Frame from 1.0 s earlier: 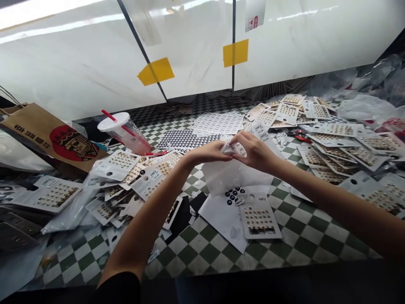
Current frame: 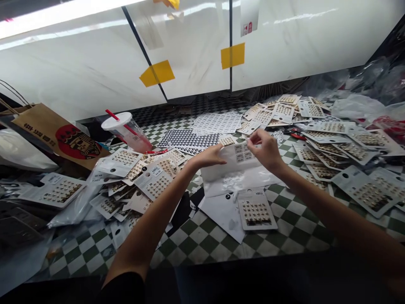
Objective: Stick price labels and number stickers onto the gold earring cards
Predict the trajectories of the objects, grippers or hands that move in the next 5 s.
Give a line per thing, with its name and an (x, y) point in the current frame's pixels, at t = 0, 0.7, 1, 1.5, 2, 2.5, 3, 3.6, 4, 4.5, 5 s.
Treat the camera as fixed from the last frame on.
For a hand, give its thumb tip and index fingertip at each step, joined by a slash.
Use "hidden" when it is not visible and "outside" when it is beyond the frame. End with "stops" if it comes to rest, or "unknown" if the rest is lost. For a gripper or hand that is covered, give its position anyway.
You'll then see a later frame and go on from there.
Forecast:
white price label sheet: (239, 167) (237, 166) (237, 166) (237, 166) (237, 166) (237, 166) (237, 166) (224, 166) (230, 155) (211, 166) (211, 166)
sheet with a cluster of black round number stickers: (225, 211) (225, 211) (225, 211) (225, 211) (225, 211) (225, 211) (225, 211) (220, 188) (228, 179) (255, 189) (274, 180)
gold earring card: (256, 209) (258, 211) (260, 211) (260, 215) (261, 214) (268, 221) (272, 218) (278, 203) stops
small price label: (242, 160) (246, 202) (249, 202) (260, 201) (261, 202) (266, 202) hidden hidden hidden hidden hidden
left hand: (228, 164)/(229, 156) (244, 200)/(236, 189) (248, 201)/(240, 193) (258, 197)/(246, 189) (260, 195)/(248, 189) (247, 197)/(247, 195) (256, 212)/(254, 214) (214, 192)/(208, 180) (220, 208)/(220, 196) (254, 246)/(252, 222) (234, 214)/(233, 210)
right hand: (245, 142)/(248, 147) (268, 198)/(269, 198) (257, 202)/(256, 195) (260, 210)/(251, 197) (260, 210)/(251, 196) (269, 198)/(269, 210) (283, 210)/(264, 207) (238, 212)/(228, 202) (242, 175)/(244, 160) (245, 207)/(242, 210) (239, 221)/(234, 215)

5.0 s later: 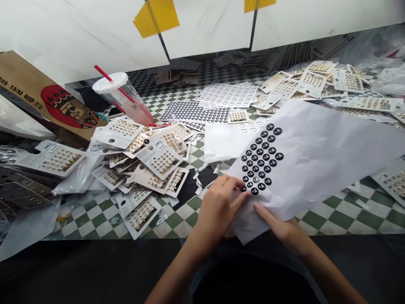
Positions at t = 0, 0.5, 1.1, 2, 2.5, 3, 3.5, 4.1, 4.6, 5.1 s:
sheet with a cluster of black round number stickers: (294, 160) (289, 144) (266, 139) stops
gold earring card: (303, 186) (303, 186) (303, 186) (303, 186) (296, 181) (297, 193) (297, 194) (297, 196) (281, 203) (120, 128)
left hand: (246, 194)/(245, 190) (225, 173)/(227, 174) (264, 204)/(269, 204) (290, 201)/(290, 201) (294, 194)/(295, 197) (299, 182)/(299, 185) (300, 180)/(299, 185) (299, 181)/(291, 186) (251, 183)/(247, 189) (119, 136)/(126, 136)
right hand: (253, 201)/(245, 194) (266, 161)/(260, 156) (270, 198)/(271, 202) (300, 204)/(290, 203) (303, 191)/(307, 188) (301, 189)/(296, 180) (302, 190)/(297, 184) (301, 193)/(297, 187) (282, 175)/(276, 179) (327, 180)/(335, 154)

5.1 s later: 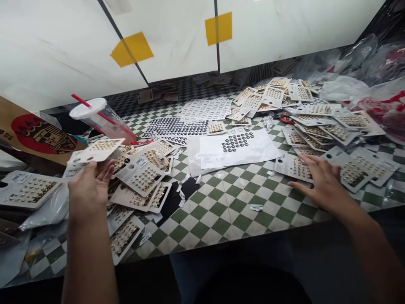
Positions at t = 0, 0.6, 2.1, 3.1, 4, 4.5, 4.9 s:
white price label sheet: (194, 155) (195, 155) (196, 192) (228, 202) (218, 148) stops
gold earring card: (98, 152) (114, 149) hidden hidden hidden hidden hidden
gold earring card: (296, 168) (288, 170) hidden hidden (256, 198) stops
small price label: hidden hidden hidden hidden (239, 186) (260, 187) (259, 186)
left hand: (97, 160)/(105, 160) (194, 158)/(189, 153) (145, 187)/(138, 188) (222, 164)/(222, 166) (234, 189)/(234, 191) (256, 199)/(260, 193) (256, 198)/(260, 192)
right hand: (291, 178)/(295, 155) (271, 179)/(282, 158) (245, 171)/(227, 167) (244, 184)/(235, 183) (255, 192)/(254, 185) (257, 210)/(250, 182) (257, 209)/(251, 180)

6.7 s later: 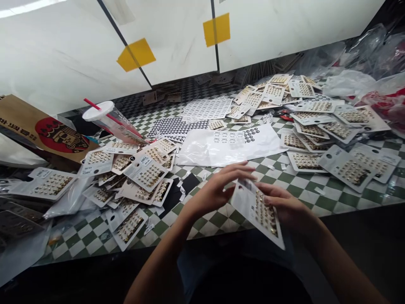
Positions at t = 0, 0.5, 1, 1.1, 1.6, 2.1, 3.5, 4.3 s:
gold earring card: (258, 211) (246, 199) stops
left hand: (240, 186)/(256, 179) (237, 183)/(236, 179) (255, 142)/(253, 134) (256, 136)/(253, 131) (252, 132)/(253, 129) (253, 134)/(254, 132) (252, 129)/(254, 130) (244, 174)/(242, 175)
right hand: (261, 197)/(244, 187) (262, 139)/(266, 129) unknown

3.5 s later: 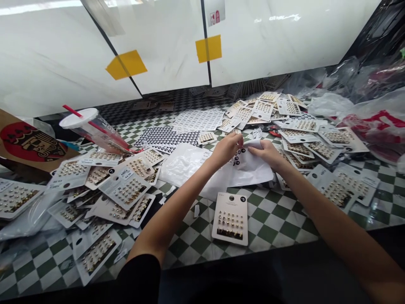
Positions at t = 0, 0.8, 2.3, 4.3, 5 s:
gold earring card: (231, 218) (232, 220) (229, 219) hidden (95, 164)
gold earring card: (331, 188) (331, 188) (331, 188) (328, 185) (241, 207)
left hand: (241, 145)/(243, 146) (230, 194)/(228, 195) (234, 193)/(237, 184) unknown
right hand: (247, 148)/(246, 149) (239, 206)/(242, 199) (235, 199)/(234, 189) (313, 189)/(338, 166) (232, 180)/(239, 171)

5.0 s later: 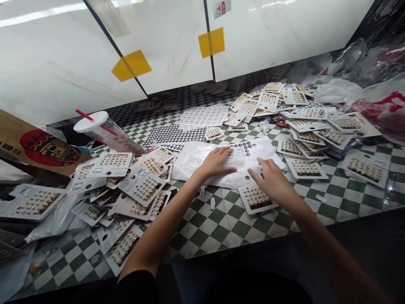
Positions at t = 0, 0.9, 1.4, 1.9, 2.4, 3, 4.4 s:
gold earring card: (256, 196) (257, 196) (257, 196) (257, 196) (255, 205) (260, 205) (256, 202)
small price label: hidden (206, 134) (256, 170) (251, 187) (256, 189) hidden hidden
left hand: (238, 168)/(235, 149) (212, 134)/(211, 139) (255, 181)/(251, 177) (248, 189)/(249, 195) (252, 189)/(253, 194) (254, 190)/(250, 200) (239, 188)/(242, 185)
right hand: (246, 171)/(251, 163) (232, 153)/(233, 151) (255, 175)/(256, 183) (265, 178)/(267, 165) (257, 195)/(249, 184) (259, 186)/(264, 198) (260, 145)/(265, 135)

